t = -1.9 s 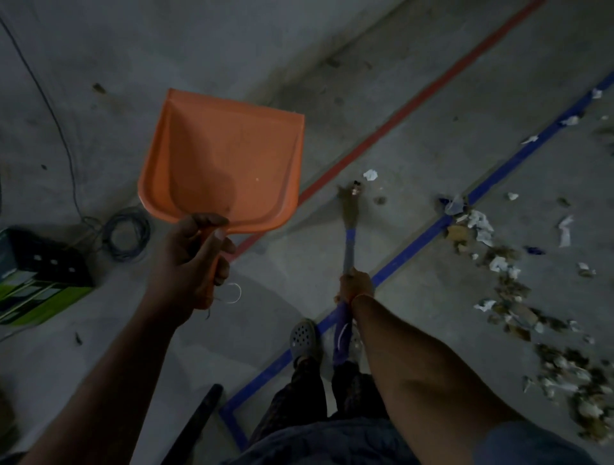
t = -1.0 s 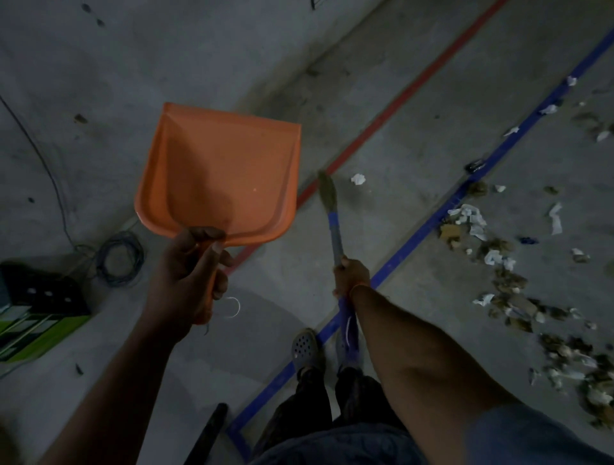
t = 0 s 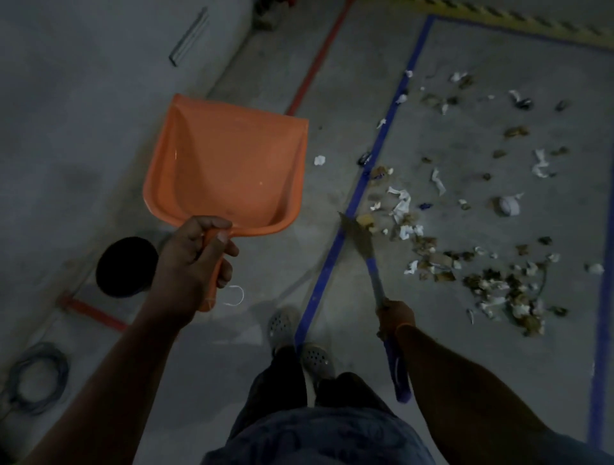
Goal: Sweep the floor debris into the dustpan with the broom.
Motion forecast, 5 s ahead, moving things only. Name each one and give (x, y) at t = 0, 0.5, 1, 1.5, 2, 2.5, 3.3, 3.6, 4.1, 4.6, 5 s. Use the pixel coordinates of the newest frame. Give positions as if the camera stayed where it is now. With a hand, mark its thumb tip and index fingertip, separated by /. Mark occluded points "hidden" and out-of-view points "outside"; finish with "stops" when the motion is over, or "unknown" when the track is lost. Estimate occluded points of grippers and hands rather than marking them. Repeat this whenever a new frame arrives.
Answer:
orange plastic dustpan: (228, 173) (263, 110) (231, 56) (240, 20) outside outside outside outside outside outside outside
grass broom with blue and silver handle: (376, 282) (394, 239) (364, 204) (325, 155) (361, 146) (411, 115) (419, 70) (398, 41) (436, 51) outside (443, 39)
paper and cardboard scraps: (470, 244) (476, 214) (443, 181) (447, 154) (463, 114) (484, 89) (459, 40) outside (490, 5) outside outside
left hand: (223, 234)/(227, 228) (252, 163)/(257, 159) (224, 105)/(229, 102) (234, 66)/(239, 64) (294, 10)/(297, 9) outside outside outside outside outside outside
right hand: (379, 309)/(382, 314) (382, 269)/(379, 274) (351, 220)/(349, 227) (318, 179)/(319, 183) (355, 164)/(355, 170) (393, 135)/(394, 138) (402, 86)/(403, 94) (388, 56)/(391, 62) (415, 62)/(412, 72) (410, 7)/(410, 14) (426, 38)/(422, 54)

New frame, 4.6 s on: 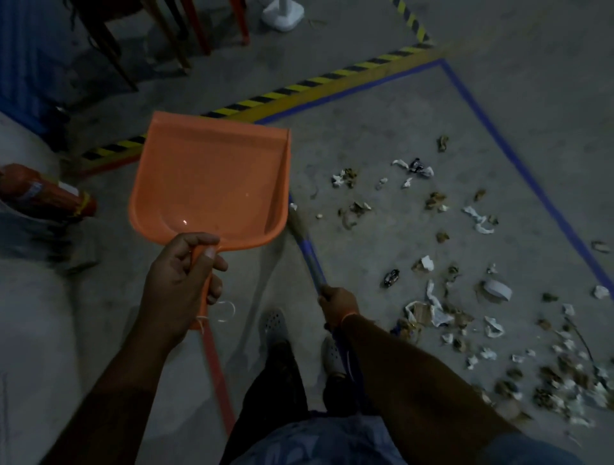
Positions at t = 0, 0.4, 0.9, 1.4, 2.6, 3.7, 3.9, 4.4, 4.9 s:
orange plastic dustpan: (212, 188) (222, 147) (283, 133) (233, 120) (381, 155) (354, 44) (387, 32) (449, 31) (460, 22)
grass broom with blue and silver handle: (314, 266) (363, 259) (398, 259) (301, 208) (473, 303) (376, 152) (391, 157) (453, 213) (471, 223)
paper and cardboard scraps: (489, 312) (454, 283) (469, 271) (424, 238) (563, 301) (496, 156) (508, 131) (546, 175) (542, 160)
left hand: (211, 249)/(217, 242) (209, 201)/(216, 195) (260, 182)/(267, 178) (215, 171)/(222, 166) (348, 198)/(351, 195) (323, 74)/(330, 73) (355, 59)/(361, 61) (408, 51)/(413, 56) (416, 41)/(420, 46)
right hand: (322, 299)/(321, 293) (348, 279)/(352, 287) (366, 282)/(366, 282) (293, 230)/(294, 232) (439, 308)/(433, 313) (359, 166)/(357, 171) (371, 170)/(370, 174) (426, 218)/(420, 221) (434, 222)/(430, 227)

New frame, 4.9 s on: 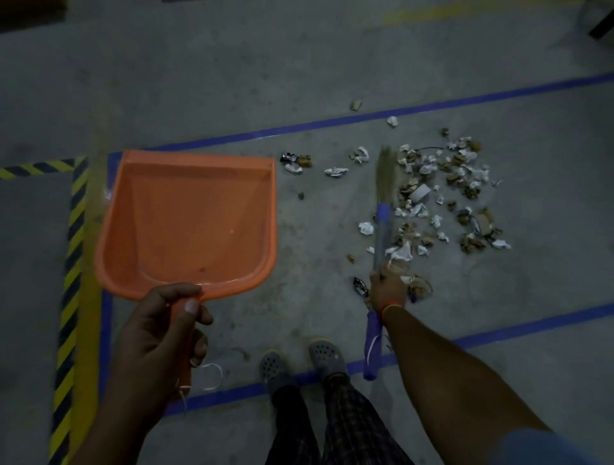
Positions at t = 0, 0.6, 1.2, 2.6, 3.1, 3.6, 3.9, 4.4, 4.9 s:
orange plastic dustpan: (190, 230) (107, 252) (158, 233) (162, 47) outside outside outside outside outside
grass broom with blue and silver handle: (382, 236) (234, 263) (352, 230) (290, 163) (327, 139) (289, 125) (316, 94) (297, 40) (362, 84)
paper and cardboard scraps: (432, 206) (361, 210) (400, 195) (396, 90) (360, 44) outside outside outside outside
left hand: (194, 304)/(202, 294) (113, 327)/(123, 313) (162, 306)/(170, 294) (157, 119)/(167, 114) (151, 25)/(158, 22) outside outside outside outside
right hand: (374, 274)/(373, 275) (232, 286)/(237, 288) (341, 254)/(343, 259) (285, 194)/(284, 205) (299, 160)/(296, 170) (264, 144)/(264, 152) (282, 110)/(282, 124) (279, 49)/(279, 60) (336, 87)/(333, 95)

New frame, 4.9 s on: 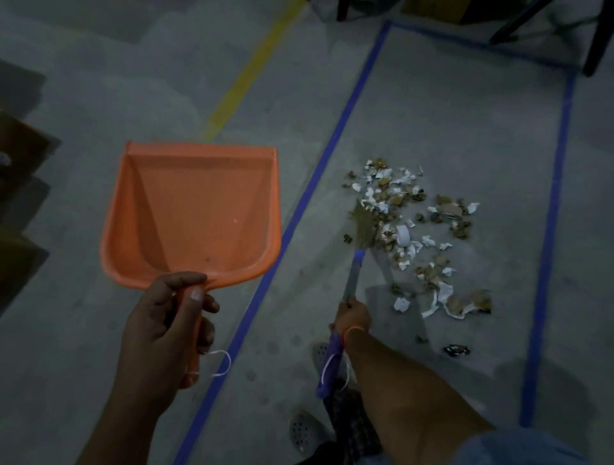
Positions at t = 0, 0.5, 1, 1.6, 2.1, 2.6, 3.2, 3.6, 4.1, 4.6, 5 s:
orange plastic dustpan: (195, 221) (270, 188) (330, 239) (371, 234) (346, 235) (351, 261) (319, 246) (287, 235) (315, 219) (383, 235) (449, 264)
grass broom with blue and silver handle: (354, 274) (361, 276) (431, 354) (422, 351) (431, 370) (397, 378) (360, 375) (364, 318) (418, 340) (486, 322) (501, 324)
paper and cardboard scraps: (411, 230) (424, 249) (439, 290) (442, 280) (434, 269) (433, 273) (422, 261) (412, 244) (418, 238) (428, 227) (429, 227)
left hand: (197, 292)/(204, 283) (248, 253)/(256, 248) (286, 292)/(295, 289) (323, 274)/(333, 278) (304, 279)/(312, 280) (307, 304)/(315, 301) (278, 296)/(287, 291) (250, 287)/(260, 281) (282, 274)/(292, 270) (364, 286)/(371, 283) (432, 327)/(436, 320)
right hand: (343, 303)/(342, 307) (351, 323)/(358, 311) (388, 376)/(400, 371) (396, 365)/(393, 362) (392, 394)/(407, 392) (366, 396)/(367, 393) (326, 394)/(321, 392) (336, 342)/(339, 335) (388, 378)/(400, 368) (472, 348)/(467, 352) (502, 374)/(502, 357)

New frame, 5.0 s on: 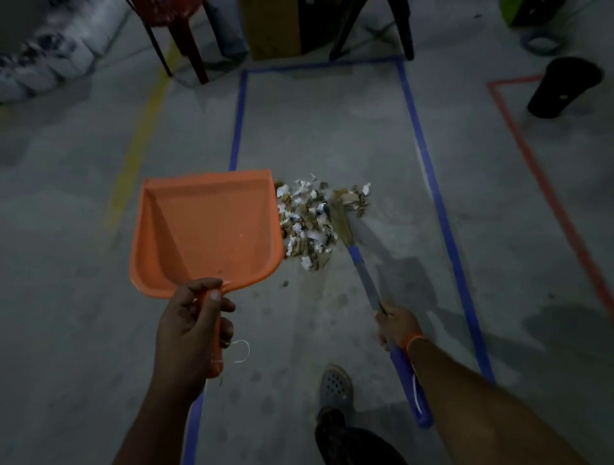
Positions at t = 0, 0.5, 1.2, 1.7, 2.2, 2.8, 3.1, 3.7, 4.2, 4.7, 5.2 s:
orange plastic dustpan: (208, 237) (277, 294) (428, 210) (429, 185) (407, 184) (360, 190) (352, 196) (344, 220) (329, 255) (344, 273) (336, 270)
grass broom with blue and silver handle: (363, 271) (445, 276) (464, 197) (480, 174) (465, 159) (420, 139) (420, 147) (399, 159) (372, 191) (380, 193) (372, 209)
paper and cardboard scraps: (310, 219) (325, 222) (323, 195) (322, 194) (322, 194) (322, 194) (322, 194) (322, 194) (322, 194) (322, 194) (320, 219)
left hand: (216, 292)/(220, 285) (291, 350)/(296, 341) (454, 247)/(452, 242) (453, 216)/(450, 213) (430, 215)/(428, 211) (383, 219)/(384, 214) (375, 222)/(376, 216) (361, 243)/(362, 238) (337, 272)/(338, 270) (350, 287)/(351, 287) (341, 283)/(343, 282)
right hand: (376, 313)/(377, 299) (470, 316)/(468, 300) (487, 214)/(480, 210) (532, 208)/(517, 193) (508, 201)/(501, 174) (434, 160)/(419, 138) (420, 162)/(407, 152) (418, 169)/(394, 165) (377, 194)/(371, 184) (385, 198)/(377, 186) (380, 212)/(369, 206)

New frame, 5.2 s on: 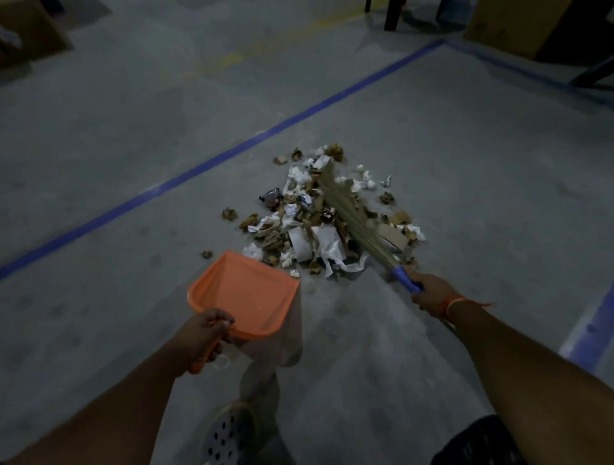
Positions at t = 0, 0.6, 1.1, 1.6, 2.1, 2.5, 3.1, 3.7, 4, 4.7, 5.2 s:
orange plastic dustpan: (244, 297) (255, 278) (254, 279) (255, 280) (254, 281) (253, 280) (254, 279) (254, 277) stops
grass broom with blue and silver handle: (406, 279) (385, 307) (390, 316) (407, 332) (426, 323) (422, 289) (335, 211) (387, 281) (410, 272) (360, 224) (381, 289)
paper and cardboard scraps: (315, 216) (300, 219) (303, 227) (303, 230) (304, 236) (292, 238) (283, 240) (288, 244) (289, 248) (282, 248) (284, 253)
left hand: (225, 323)/(230, 325) (246, 299)/(251, 302) (245, 299)/(249, 301) (247, 298)/(251, 300) (250, 303)/(256, 306) (246, 303)/(252, 305) (247, 306)/(253, 306) (251, 304)/(256, 303) (251, 305)/(257, 304) (248, 305)/(255, 304) (251, 300)/(257, 299)
right hand: (413, 296)/(407, 271) (395, 323)/(386, 291) (400, 335)/(390, 299) (419, 351)/(404, 312) (440, 346)/(421, 307) (432, 311)/(418, 275) (350, 222)/(330, 201) (407, 294)/(381, 269) (423, 291)/(403, 258) (375, 233)/(358, 212) (399, 305)/(372, 277)

